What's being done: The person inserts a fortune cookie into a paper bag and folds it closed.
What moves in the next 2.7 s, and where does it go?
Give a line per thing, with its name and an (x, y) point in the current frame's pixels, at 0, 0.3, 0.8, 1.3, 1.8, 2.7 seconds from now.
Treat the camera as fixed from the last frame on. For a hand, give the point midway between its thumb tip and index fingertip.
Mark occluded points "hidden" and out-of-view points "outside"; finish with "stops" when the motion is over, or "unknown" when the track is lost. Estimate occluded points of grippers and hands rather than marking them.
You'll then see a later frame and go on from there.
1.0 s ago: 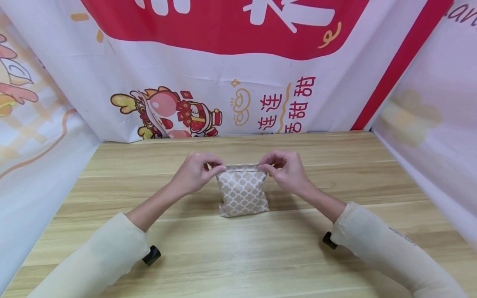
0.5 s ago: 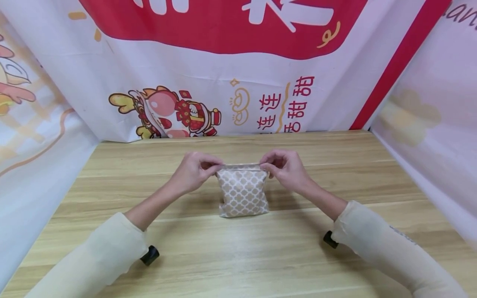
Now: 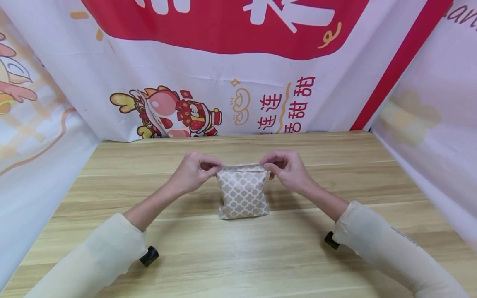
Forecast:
left hand: (219, 167) (228, 166) (256, 165) (239, 166) (224, 167) unknown

